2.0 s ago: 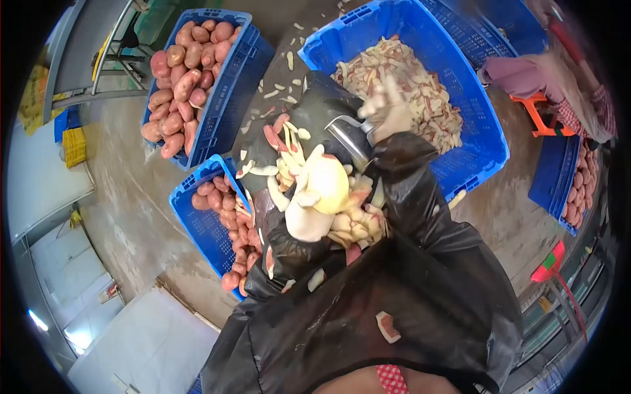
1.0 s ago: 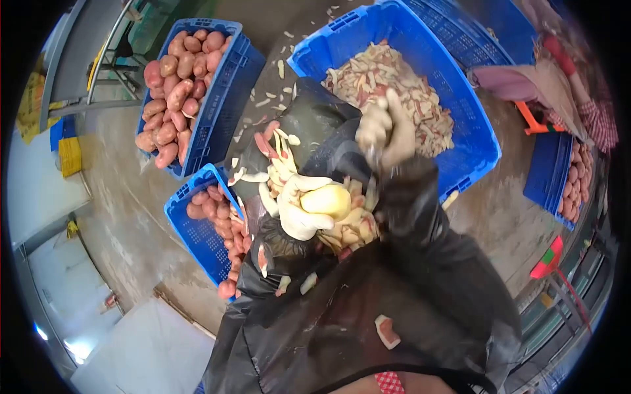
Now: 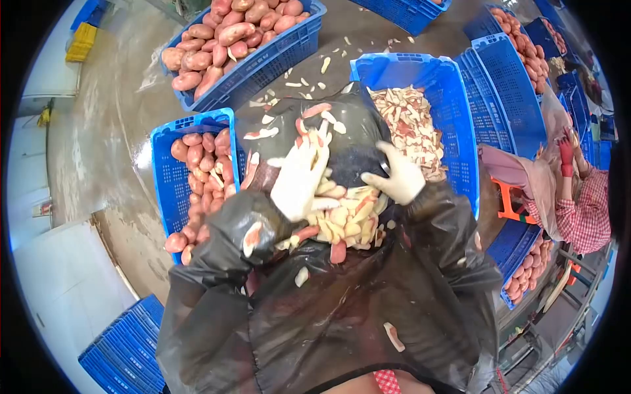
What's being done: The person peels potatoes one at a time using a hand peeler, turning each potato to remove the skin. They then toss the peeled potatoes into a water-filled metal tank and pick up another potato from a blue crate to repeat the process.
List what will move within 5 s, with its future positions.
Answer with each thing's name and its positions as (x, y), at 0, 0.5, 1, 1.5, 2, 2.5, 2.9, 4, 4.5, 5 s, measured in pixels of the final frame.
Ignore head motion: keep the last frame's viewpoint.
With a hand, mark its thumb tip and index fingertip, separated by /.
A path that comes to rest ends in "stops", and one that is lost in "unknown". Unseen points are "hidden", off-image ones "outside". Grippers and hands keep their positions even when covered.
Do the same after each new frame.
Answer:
metal Y-shaped peeler: (446, 165) (496, 171) (528, 220) (309, 233) (313, 231) (392, 186) (411, 178) (388, 174) (390, 152) (395, 158)
large oval red potato: hidden hidden hidden hidden hidden (213, 228) (322, 179) (359, 177) (352, 173) (353, 189)
dark grey cloth: (360, 169) (454, 151) (456, 209) (328, 184) (386, 135) stops
pile of potato peels: (347, 215) (438, 189) hidden hidden hidden hidden hidden hidden hidden hidden
left hand: (333, 208)/(330, 146) (407, 185)/(411, 132) (385, 213)/(376, 191) (296, 244)/(293, 234) (228, 223)/(217, 220) (210, 237)/(206, 223) (315, 208)/(293, 157) (356, 199)/(340, 151) (336, 170)/(335, 152) (351, 217)/(337, 170)
right hand: (368, 177)/(380, 144) (471, 162)/(476, 152) (497, 206)/(504, 185) (294, 230)/(287, 215) (307, 216)/(303, 198) (460, 144)/(419, 131) (487, 140)/(473, 157) (432, 137)/(423, 150) (439, 135)/(426, 142) (445, 133)/(434, 142)

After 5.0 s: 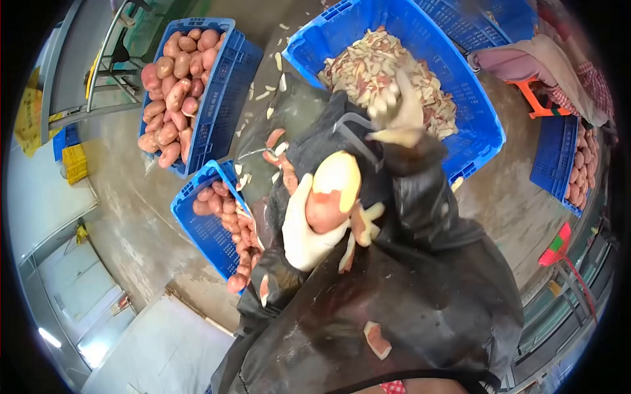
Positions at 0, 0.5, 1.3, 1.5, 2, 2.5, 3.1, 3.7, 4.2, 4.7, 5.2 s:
metal Y-shaped peeler: (362, 135) (358, 166) (351, 150) (348, 168) (344, 120) (374, 153) (368, 172) (334, 181) (337, 141) (331, 168) (341, 152)
large oval red potato: (332, 192) (322, 185) (318, 181) (313, 181) (314, 180) (347, 205) (332, 211) (321, 192) (315, 177) stops
left hand: (343, 219)/(306, 182) (342, 217)/(305, 166) (300, 199)/(292, 165) (287, 195)/(308, 175) (290, 195)/(307, 171) (352, 226)/(334, 185) (338, 231)/(320, 188) (340, 214)/(302, 175) (328, 198)/(302, 168) (332, 201)/(289, 150) (317, 194)/(290, 146)
right hand: (404, 74)/(397, 92) (394, 82)/(388, 105) (373, 93)/(367, 114) (386, 84)/(378, 108) (379, 66)/(373, 86) (411, 96)/(401, 116) (423, 117)/(409, 131) (371, 89)/(357, 113) (374, 74)/(362, 94) (374, 79)/(367, 105) (383, 69)/(368, 89)

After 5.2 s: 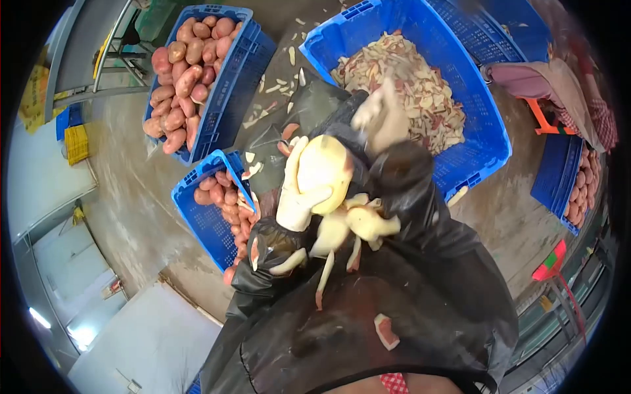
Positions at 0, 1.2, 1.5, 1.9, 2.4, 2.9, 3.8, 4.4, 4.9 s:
metal Y-shaped peeler: (355, 153) (356, 136) (361, 130) (366, 129) (364, 151) (346, 164) (367, 149) (381, 168) (419, 105)
large oval red potato: (324, 173) (331, 182) (327, 181) (328, 177) (321, 174) (326, 179) (349, 186) (336, 188) (148, 173)
left hand: (329, 192)/(303, 142) (348, 208)/(322, 149) (334, 202)/(313, 147) (318, 192)/(311, 149) (291, 177)/(324, 164) (324, 194)/(320, 150) (359, 204)/(337, 171) (344, 207)/(317, 152) (173, 195)/(187, 185)
right hand: (403, 74)/(388, 92) (408, 74)/(396, 99) (400, 82)/(387, 104) (404, 85)/(393, 98) (391, 90)/(381, 115) (389, 80)/(378, 100) (419, 99)/(405, 118) (417, 95)/(405, 112) (459, 53)/(445, 68)

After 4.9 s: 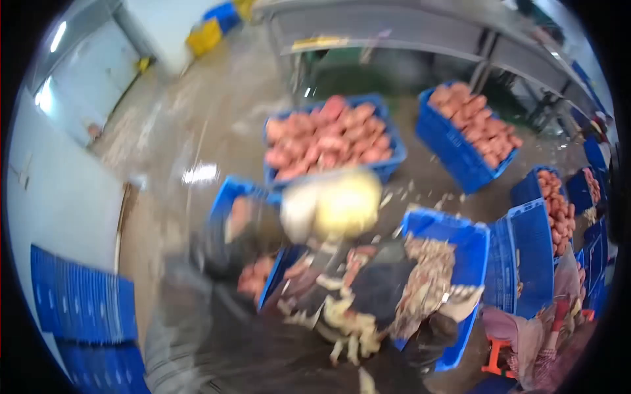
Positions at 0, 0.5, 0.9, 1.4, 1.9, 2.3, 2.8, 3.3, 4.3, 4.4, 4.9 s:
metal Y-shaped peeler: (441, 297) (385, 283) (399, 287) (386, 311) (397, 296) (387, 299) (399, 284) (405, 284) (396, 295) (392, 301) (386, 316)
medium red potato: hidden (265, 244) (275, 231) (378, 308) (377, 299) (367, 300) (372, 296) (372, 295) (364, 295) (364, 294) (366, 314)
left hand: (346, 230)/(359, 237) (263, 238)/(256, 234) (281, 240)/(283, 224) (373, 324)/(380, 292) (374, 309)/(376, 283) (356, 294)/(366, 288) (373, 311)/(383, 279) (371, 312)/(382, 278) (360, 283)/(367, 278) (360, 286)/(370, 284) (365, 322)/(375, 302)
right hand: (480, 286)/(468, 288) (421, 245)/(408, 253) (443, 261)/(427, 262) (446, 289)/(430, 294) (438, 282)/(424, 288) (439, 280)/(423, 284) (436, 275)/(425, 279) (440, 272)/(428, 277) (439, 276)/(423, 283) (438, 277)/(424, 283) (441, 297)/(429, 301)

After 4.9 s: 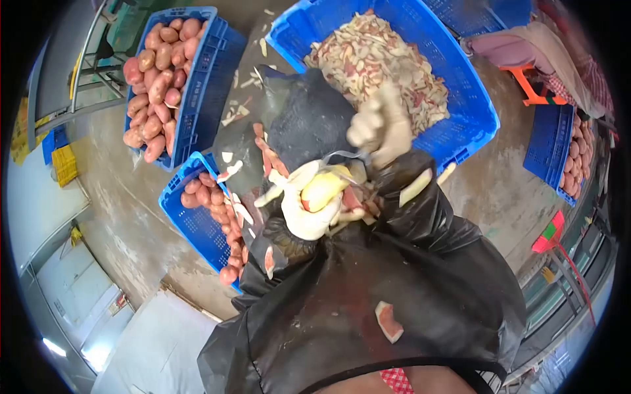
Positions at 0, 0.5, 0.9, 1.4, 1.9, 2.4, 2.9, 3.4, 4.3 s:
metal Y-shaped peeler: (348, 168) (317, 164) (323, 126) (327, 125) (308, 186) (328, 159) (311, 188) (304, 199) (312, 211)
medium red potato: (323, 189) (313, 173) (301, 188) (301, 179) (315, 192) (304, 183) (304, 190) (297, 184) (319, 207)
left hand: (337, 195)/(315, 169) (322, 190)/(283, 172) (317, 196)/(293, 162) (304, 190)/(279, 154) (325, 205)/(304, 156) (326, 212)/(308, 157) (305, 209)/(305, 160) (284, 196)/(297, 160) (344, 234)/(332, 186)
right hand: (393, 78)/(381, 98) (369, 75)/(355, 98) (363, 67)/(350, 89) (367, 64)/(355, 88) (340, 83)/(328, 108) (350, 65)/(343, 92) (342, 75)/(335, 102) (326, 105)/(325, 135) (329, 101)/(321, 133)

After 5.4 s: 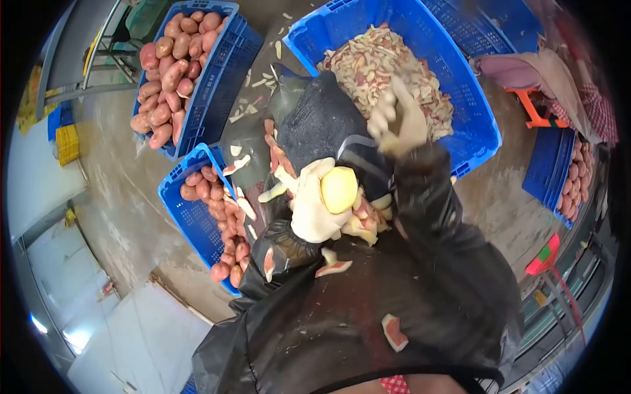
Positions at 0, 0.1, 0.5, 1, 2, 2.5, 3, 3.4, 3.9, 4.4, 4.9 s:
metal Y-shaped peeler: (365, 155) (356, 181) (371, 127) (338, 130) (324, 193) (355, 135) (349, 158) (339, 167) (326, 137) (330, 119) (349, 108)
medium red potato: (339, 189) (339, 188) (153, 109) hidden hidden hidden hidden hidden hidden hidden hidden
plump red potato: hidden hidden hidden (258, 266) (312, 199) (314, 178) (310, 176) (321, 185) (307, 177) (311, 169) (310, 167)
left hand: (348, 198)/(331, 163) (346, 201)/(330, 169) (225, 189)/(223, 164) (247, 254)/(241, 251) (341, 224)/(307, 176) (332, 214)/(302, 167) (325, 208)/(287, 157) (296, 194)/(308, 171) (330, 208)/(291, 167) (315, 198)/(294, 152) (307, 196)/(288, 148)
right hand: (398, 78)/(391, 100) (382, 85)/(378, 106) (392, 52)/(383, 66) (330, 61)/(330, 82) (380, 95)/(367, 129) (396, 72)/(383, 101) (383, 77)/(372, 101) (393, 71)/(382, 102) (361, 66)/(354, 90) (358, 73)/(355, 91) (402, 50)/(392, 47)

